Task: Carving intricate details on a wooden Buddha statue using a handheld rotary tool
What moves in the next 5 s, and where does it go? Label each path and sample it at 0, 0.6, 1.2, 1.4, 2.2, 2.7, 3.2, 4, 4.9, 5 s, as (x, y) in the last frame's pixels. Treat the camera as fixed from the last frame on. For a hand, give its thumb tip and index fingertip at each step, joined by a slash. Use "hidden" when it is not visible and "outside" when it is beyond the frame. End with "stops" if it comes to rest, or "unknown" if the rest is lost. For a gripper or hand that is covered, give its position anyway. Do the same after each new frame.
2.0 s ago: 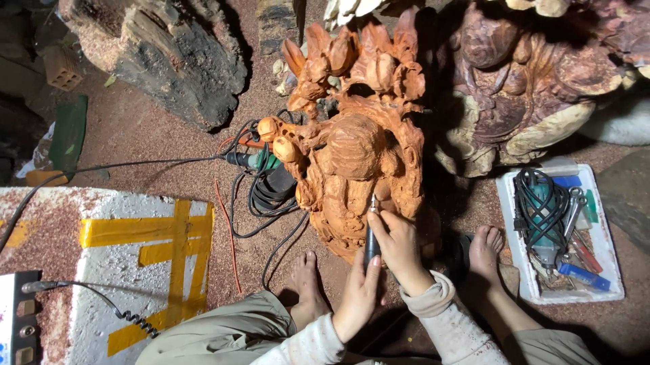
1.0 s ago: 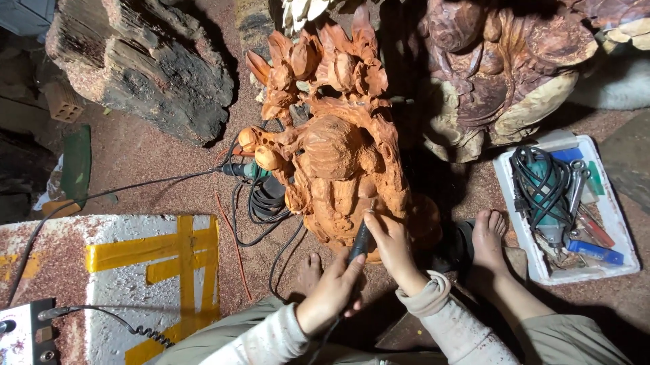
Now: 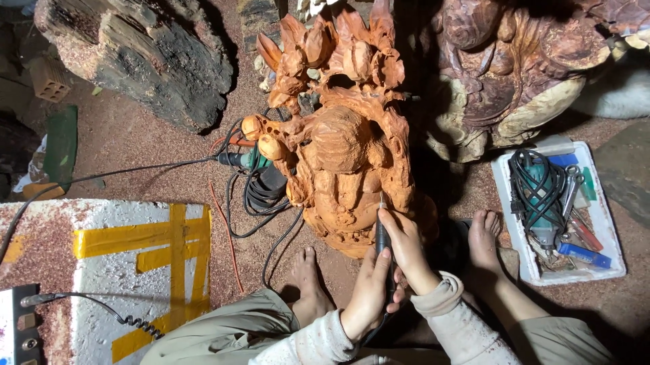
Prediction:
black handheld rotary carving tool: (383, 241) (385, 243) (386, 244) (386, 245) (383, 246) (383, 249) (377, 254) (403, 333) (355, 355) (354, 353)
left hand: (385, 251)/(393, 251) (388, 253)/(396, 252) (388, 256)/(393, 258) (389, 257)/(393, 261) (388, 260)/(391, 263) (388, 262)/(388, 267) (380, 272)/(378, 260) (392, 363)/(398, 358) outside/(362, 364) outside/(359, 361)
right hand: (383, 213)/(375, 228) (387, 217)/(377, 231) (386, 218)/(377, 229) (389, 220)/(378, 228) (388, 221)/(376, 226) (391, 224)/(378, 230) (384, 231)/(373, 228) (428, 305)/(407, 298) (367, 321)/(348, 327) (368, 321)/(347, 328)

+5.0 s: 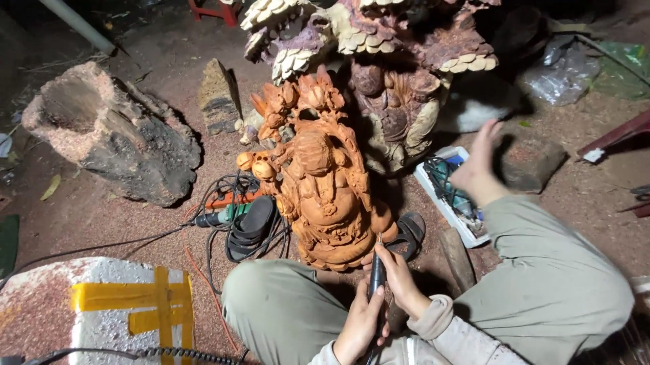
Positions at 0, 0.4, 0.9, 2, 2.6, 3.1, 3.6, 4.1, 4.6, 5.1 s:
black handheld rotary carving tool: (377, 274) (361, 263) (365, 235) (368, 231) (372, 230) (373, 229) (374, 224) (374, 224) (370, 220) (371, 218)
left hand: (379, 289)/(381, 280) (368, 273)/(356, 246) (372, 241)/(362, 223) (378, 239)/(366, 222) (381, 235)/(367, 218) (383, 236)/(367, 220) (384, 232)/(368, 214) (384, 230)/(367, 215) (381, 228)/(363, 212) (381, 226)/(364, 210)
right hand: (379, 247)/(366, 264) (368, 239)/(359, 253) (369, 214)/(361, 227) (369, 213)/(363, 223) (369, 210)/(361, 222) (370, 210)/(362, 218) (371, 205)/(362, 217) (371, 205)/(362, 214) (366, 201)/(361, 214) (367, 199)/(359, 214)

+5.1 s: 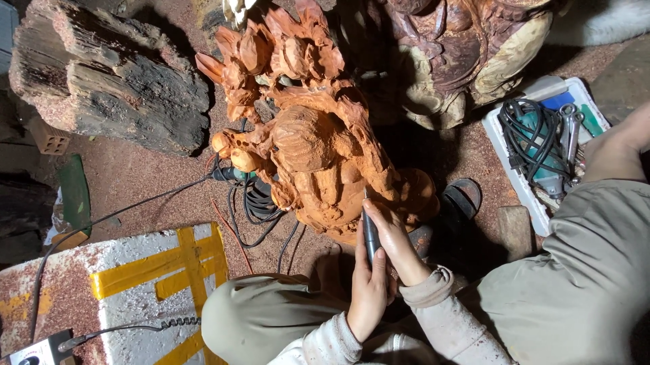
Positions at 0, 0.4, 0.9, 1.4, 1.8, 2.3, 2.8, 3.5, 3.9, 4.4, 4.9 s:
black handheld rotary carving tool: (371, 233) (374, 233) (375, 235) (376, 235) (378, 235) (377, 235) (369, 240) (376, 243) (380, 245) (372, 231) (364, 228)
left hand: (380, 252)/(363, 221) (381, 250)/(365, 221) (384, 252)/(368, 224) (386, 252)/(370, 222) (388, 251)/(372, 221) (386, 254)/(368, 224) (373, 260)/(368, 224) (385, 263)/(369, 230) (387, 266)/(370, 235) (377, 250)/(366, 224) (366, 246)/(355, 221)
right hand: (367, 205)/(359, 220) (374, 204)/(363, 209) (375, 207)/(366, 211) (377, 205)/(366, 217) (381, 209)/(368, 205) (378, 209)/(363, 220) (378, 214)/(372, 218) (378, 217)/(367, 224) (379, 219)/(374, 236) (367, 208)/(369, 216) (358, 203)/(364, 218)

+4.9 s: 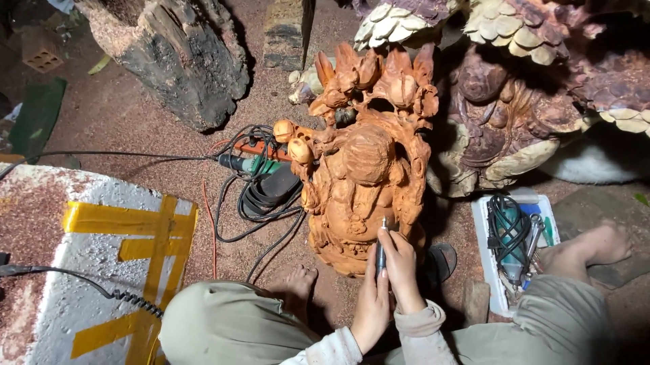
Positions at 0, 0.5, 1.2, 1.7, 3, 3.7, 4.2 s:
right hand: (382, 232)/(378, 248) (386, 229)/(379, 243) (377, 229)/(374, 246) (372, 232)/(371, 248) (367, 239)/(373, 248) stops

